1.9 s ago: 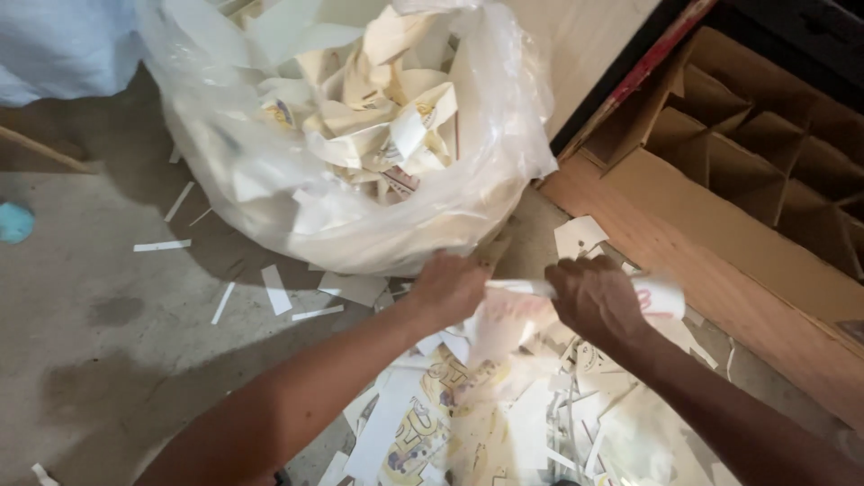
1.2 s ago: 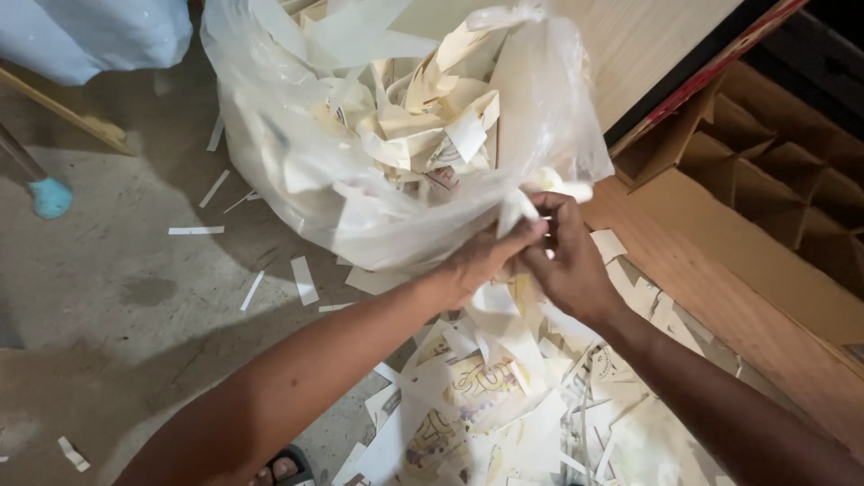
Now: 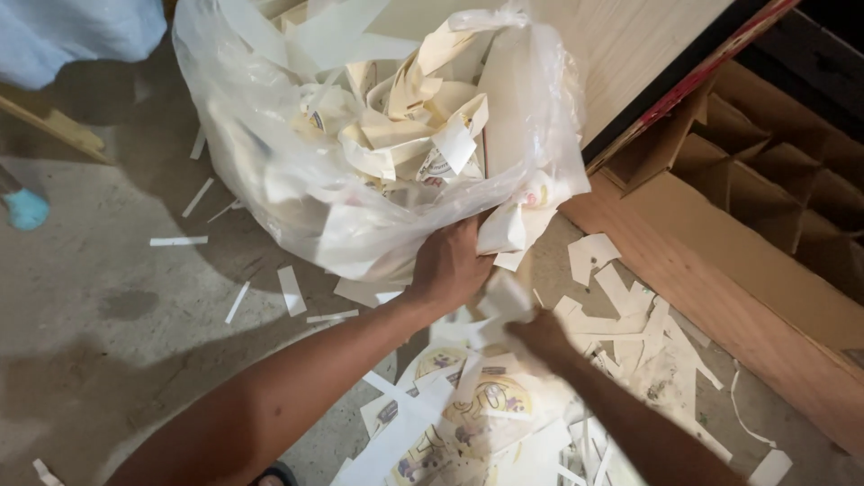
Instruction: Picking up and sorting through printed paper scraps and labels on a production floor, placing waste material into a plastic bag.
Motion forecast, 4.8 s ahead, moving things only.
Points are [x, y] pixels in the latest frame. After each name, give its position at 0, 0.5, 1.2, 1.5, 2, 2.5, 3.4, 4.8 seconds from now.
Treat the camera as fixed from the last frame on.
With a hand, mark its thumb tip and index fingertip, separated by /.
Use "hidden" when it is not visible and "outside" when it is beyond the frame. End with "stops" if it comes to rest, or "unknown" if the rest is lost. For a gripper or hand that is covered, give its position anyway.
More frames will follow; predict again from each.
bundle of printed sheets with rose pattern: [520, 223] [556, 236] [534, 212] [535, 213] [537, 211] [544, 213] [599, 207] [551, 197]
left hand: [497, 247]/[487, 204] [585, 272]/[568, 242] [488, 234]/[510, 182] [488, 235]/[510, 178] [491, 238]/[511, 179] [501, 240]/[519, 181] [577, 273]/[562, 175] [499, 229]/[511, 169]
right hand: [507, 327]/[514, 319] [548, 284]/[554, 231] [481, 376]/[480, 308] [472, 385]/[478, 321] [474, 383]/[480, 337] [542, 316]/[544, 301] [605, 231]/[563, 215] [522, 309]/[545, 279]

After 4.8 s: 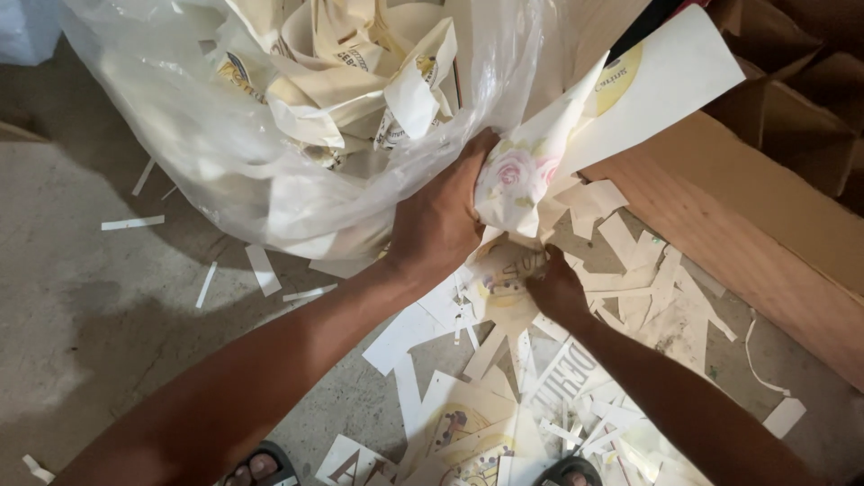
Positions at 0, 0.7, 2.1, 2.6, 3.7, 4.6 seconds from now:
bundle of printed sheets with rose pattern: [540, 162] [554, 188] [530, 138] [530, 135] [569, 97] [491, 82]
left hand: [482, 205]/[489, 132] [560, 278]/[530, 163] [486, 191]/[475, 127] [498, 193]/[477, 130] [594, 201]/[526, 93] [482, 108]/[471, 68]
right hand: [522, 281]/[547, 246] [583, 210]/[548, 206] [565, 210]/[604, 173] [540, 212]/[578, 167] [573, 193]/[585, 155] [742, 120]/[728, 90]

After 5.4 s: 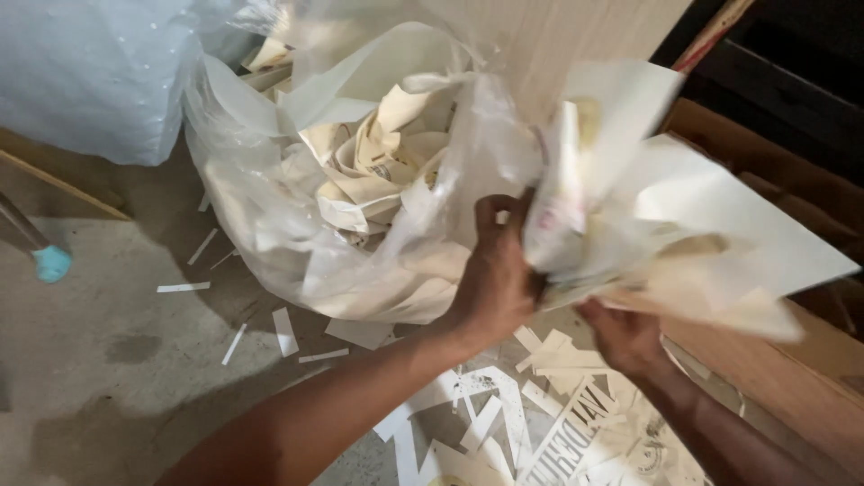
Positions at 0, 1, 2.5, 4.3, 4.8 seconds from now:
large translucent plastic bag of paper waste: [365, 175] [365, 175] [349, 168] [536, 291] [494, 235]
bundle of printed sheets with rose pattern: [621, 216] [327, 61] [448, 194] [592, 269] [544, 149]
left hand: [561, 272]/[538, 179] [376, 145]/[340, 99] [430, 204]/[429, 202] [396, 235]/[394, 238] [239, 45]/[248, 46]
right hand: [577, 304]/[573, 293] [343, 105]/[372, 61] [560, 204]/[535, 191] unknown

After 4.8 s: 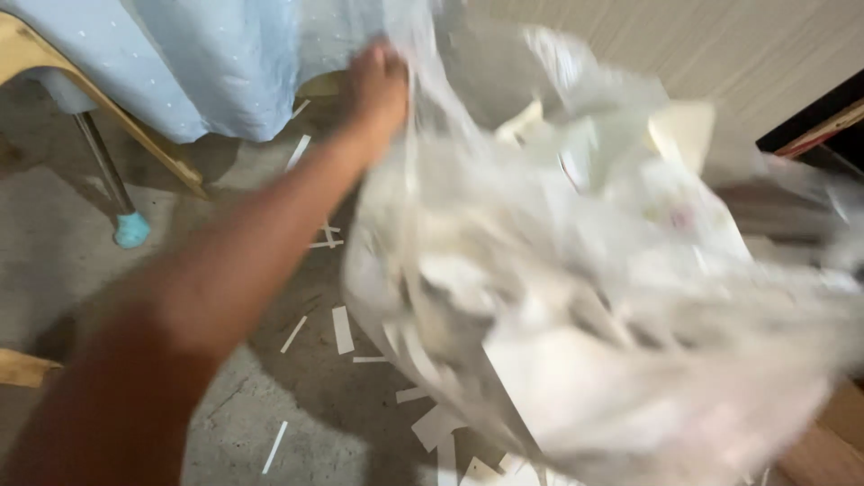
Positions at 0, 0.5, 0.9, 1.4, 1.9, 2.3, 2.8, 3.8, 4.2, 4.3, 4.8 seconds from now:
large translucent plastic bag of paper waste: [594, 270] [460, 202] [452, 225] [460, 269] stops
bundle of printed sheets with rose pattern: [668, 203] [500, 166] [472, 199] [482, 245] stops
bunch of white paper strips: [470, 417] [470, 417] [470, 417] [470, 417] [470, 417] [454, 440] [459, 448] [487, 454] [517, 372] [520, 368] [518, 362]
left hand: [400, 66]/[403, 67] [309, 87]/[300, 110] [326, 130]/[315, 111] [478, 261]/[483, 228] [416, 377]/[423, 376] [404, 397]/[412, 391] [409, 414]/[417, 404] [398, 413]/[404, 406] [470, 401]/[474, 352] [491, 408]/[500, 343] [525, 388]/[525, 354]

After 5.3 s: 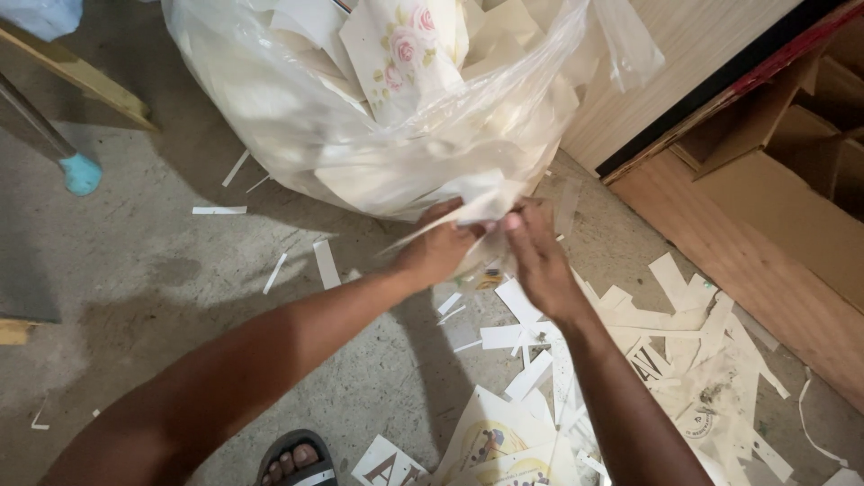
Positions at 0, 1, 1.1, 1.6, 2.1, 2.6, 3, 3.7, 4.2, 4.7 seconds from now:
bunch of white paper strips: [475, 209] [439, 239] [450, 244] [441, 236] [415, 246] [421, 256] [458, 246] [450, 228] [473, 233] [482, 239]
left hand: [487, 227]/[488, 220] [454, 258]/[444, 244] [457, 262]/[451, 248] [457, 260]/[452, 239] [424, 256]/[425, 247] [438, 274]/[429, 271] [467, 267]/[465, 250] [456, 248]/[442, 228] [467, 255]/[456, 235] [477, 261]/[465, 241]
right hand: [515, 218]/[505, 203] [500, 304]/[506, 286] [500, 295]/[505, 286] [472, 256]/[465, 256] [452, 311]/[467, 251] [457, 302]/[460, 284] [480, 248]/[476, 242] [507, 259]/[509, 251] [572, 294]/[585, 275] [555, 274]/[567, 258]

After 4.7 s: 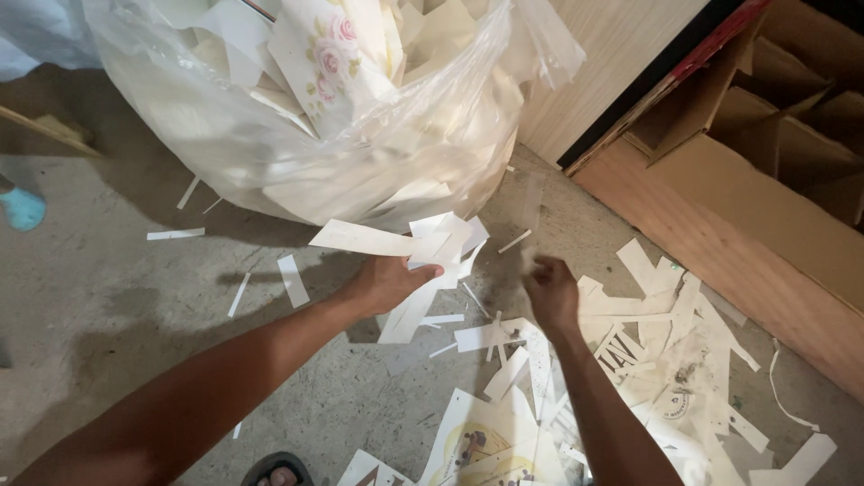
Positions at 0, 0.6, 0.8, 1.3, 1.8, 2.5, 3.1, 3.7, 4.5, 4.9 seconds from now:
large translucent plastic bag of paper waste: [308, 94] [308, 94] [308, 94] [308, 94] [308, 94] [308, 94] [308, 94] [356, 50] [345, 62] [339, 105]
bunch of white paper strips: [432, 250] [432, 261] [423, 252] [418, 263] [421, 260] [438, 250] [424, 102] outside hidden hidden
left hand: [440, 269]/[429, 250] [440, 280]/[437, 257] [434, 272]/[429, 251] [428, 281]/[422, 265] [429, 277]/[421, 262] [440, 272]/[433, 246] [433, 133]/[404, 78] outside [502, 85]/[514, 47] [518, 21]/[522, 5]
right hand: [526, 274]/[536, 257] [452, 272]/[445, 257] [451, 267]/[444, 260] [525, 218]/[547, 206] [526, 216]/[539, 204] [464, 273]/[453, 262] [470, 149]/[443, 140] [510, 104]/[502, 87] [575, 114]/[517, 108] [564, 153]/[525, 111]

